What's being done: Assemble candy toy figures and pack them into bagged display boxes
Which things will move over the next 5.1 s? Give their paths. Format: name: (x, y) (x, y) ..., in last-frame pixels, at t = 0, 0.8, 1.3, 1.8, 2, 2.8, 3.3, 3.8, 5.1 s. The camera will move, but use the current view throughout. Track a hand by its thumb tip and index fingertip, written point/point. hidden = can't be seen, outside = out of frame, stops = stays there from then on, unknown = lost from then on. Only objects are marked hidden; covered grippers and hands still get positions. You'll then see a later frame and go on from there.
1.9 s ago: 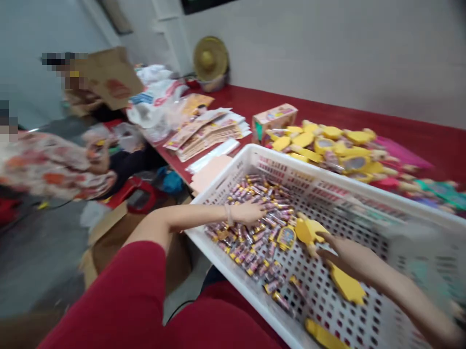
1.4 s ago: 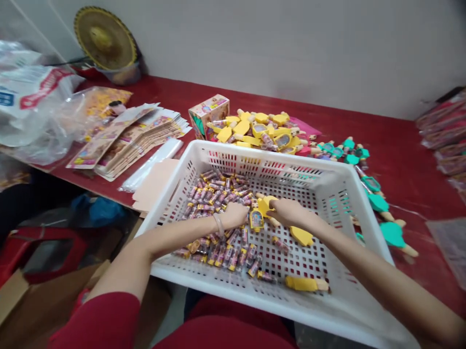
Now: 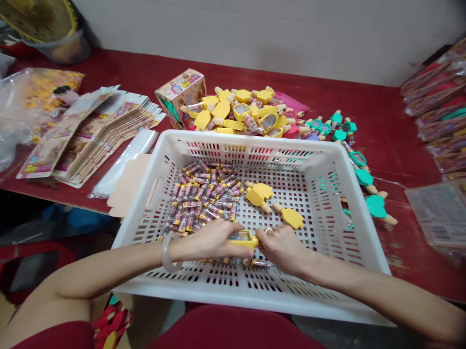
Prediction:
yellow toy figure with clear window: (242, 239) (244, 228) (247, 121) hidden hidden hidden hidden hidden hidden
yellow toy figure with clear window: (291, 217) (291, 217) (291, 217) (263, 205) (256, 201) (208, 180) (229, 210) (236, 233) (243, 241)
yellow toy figure with clear window: (262, 191) (262, 191) (262, 191) (275, 192) (264, 197) (261, 191) stops
candy tube with yellow cap: hidden hidden hidden hidden hidden hidden (253, 216) (255, 230) (258, 247)
left hand: (254, 255)/(240, 241) (237, 234)/(236, 223) (260, 148)/(261, 128) (275, 206)/(275, 188) (263, 205)/(269, 188) (207, 188)/(204, 172) (233, 223)/(230, 211) (246, 239)/(234, 240) (234, 238)/(237, 236)
right hand: (263, 239)/(262, 241) (255, 236)/(259, 233) (298, 174)/(306, 158) (296, 174)/(300, 162) (293, 176)/(296, 165) (250, 227)/(257, 227) (251, 224)/(250, 217) (259, 228)/(258, 232) (246, 261)/(257, 255)

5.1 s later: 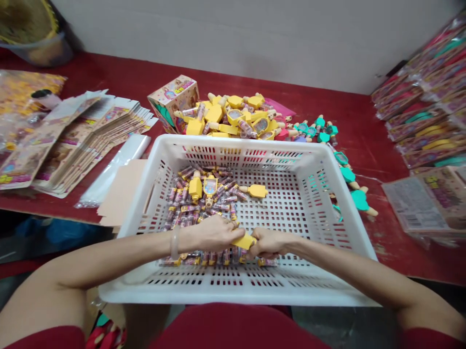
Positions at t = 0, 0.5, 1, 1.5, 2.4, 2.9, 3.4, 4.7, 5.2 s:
yellow toy figure with clear window: (244, 240) (213, 120) hidden hidden hidden hidden hidden hidden hidden
yellow toy figure with clear window: (195, 186) (195, 186) (195, 190) (203, 184) (200, 173) (196, 183) (186, 104) hidden hidden
yellow toy figure with clear window: (210, 186) (210, 186) (210, 186) (210, 186) (210, 186) (210, 186) (210, 186) (217, 207) (223, 213)
candy tube with yellow cap: hidden hidden hidden (230, 189) (218, 190) (215, 196) (213, 108) hidden hidden
left hand: (235, 239)/(238, 236) (221, 135)/(213, 118) (200, 181)/(192, 185) (201, 170)/(203, 167) (190, 143)/(189, 153) (192, 157)/(190, 167) (186, 84)/(190, 100) (224, 210)/(216, 211) (229, 216)/(224, 214)
right hand: (248, 259)/(258, 253) (261, 204)/(257, 199) (245, 219)/(238, 213) (227, 198)/(222, 190) (205, 192)/(208, 188) (194, 208)/(205, 206) (235, 183)/(238, 181) (233, 206)/(232, 205) (240, 206)/(238, 204)

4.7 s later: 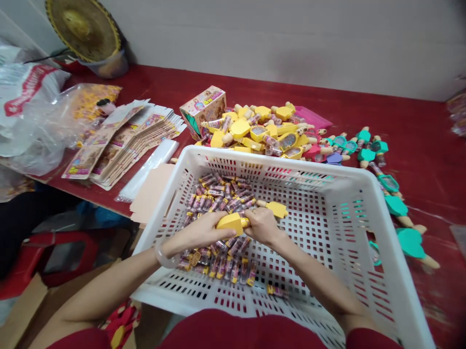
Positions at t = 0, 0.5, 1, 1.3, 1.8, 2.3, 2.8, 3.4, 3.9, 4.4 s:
yellow toy figure with clear window: (231, 224) (236, 232) (236, 248) (243, 248) (235, 191) (233, 139) stops
yellow toy figure with clear window: (275, 209) (275, 209) (275, 209) (275, 209) (275, 209) (282, 211) (251, 233) (254, 265) (253, 251) (255, 268)
candy tube with yellow cap: (248, 222) (254, 228) (256, 243) (256, 220) (257, 187) (255, 125) stops
candy tube with yellow cap: (277, 291) (277, 291) (277, 291) (277, 291) (277, 291) (273, 265) (272, 236) (276, 266) (276, 254) (278, 267)
left hand: (237, 232)/(229, 230) (242, 241)/(237, 235) (245, 252)/(240, 259) (240, 263)/(240, 257) (234, 202)/(233, 191) (285, 216)/(286, 209) (261, 245)/(255, 239) (269, 269)/(258, 271) (269, 265)/(263, 262) (270, 263)/(264, 280)
right hand: (247, 224)/(247, 222) (254, 227)/(253, 224) (260, 237)/(260, 240) (256, 259)/(257, 257) (270, 247)/(273, 245) (277, 272)/(277, 266) (275, 244)/(268, 234) (280, 261)/(278, 267) (274, 257)/(276, 255) (282, 258)/(281, 262)

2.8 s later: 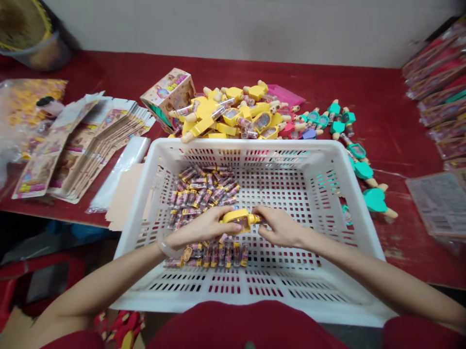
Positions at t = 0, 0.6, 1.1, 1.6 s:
yellow toy figure with clear window: (236, 220) (242, 249) (241, 237) (244, 252)
candy tube with yellow cap: (257, 219) (263, 244) (265, 234) (267, 245)
left hand: (243, 230)/(239, 225) (252, 251)/(244, 255) (252, 248)/(248, 245) (254, 245)/(251, 262)
right hand: (260, 226)/(253, 218) (266, 240)/(265, 246) (260, 238)/(262, 236) (267, 238)/(267, 242)

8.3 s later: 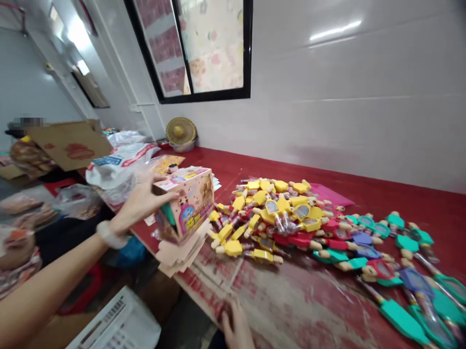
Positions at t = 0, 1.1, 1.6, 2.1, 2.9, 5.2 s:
pink printed display box: (185, 203) (262, 284) (260, 285) (261, 295) (267, 339) hidden
clear plastic bag: hidden hidden (184, 217) (197, 218) (248, 219) hidden
left hand: (179, 195)/(168, 182) (171, 222)/(169, 222) (173, 223)/(168, 223) unknown
right hand: (224, 311)/(222, 302) (261, 283)/(258, 263) (260, 282)/(257, 265) unknown

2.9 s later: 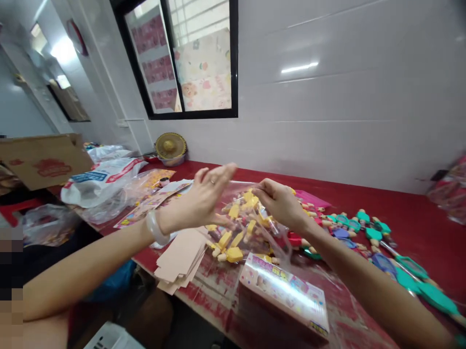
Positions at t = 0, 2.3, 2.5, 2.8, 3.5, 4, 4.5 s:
pink printed display box: (282, 301) hidden outside (341, 304) (329, 304) stops
clear plastic bag: (251, 218) hidden outside (343, 309) (332, 336) (330, 335) (332, 339)

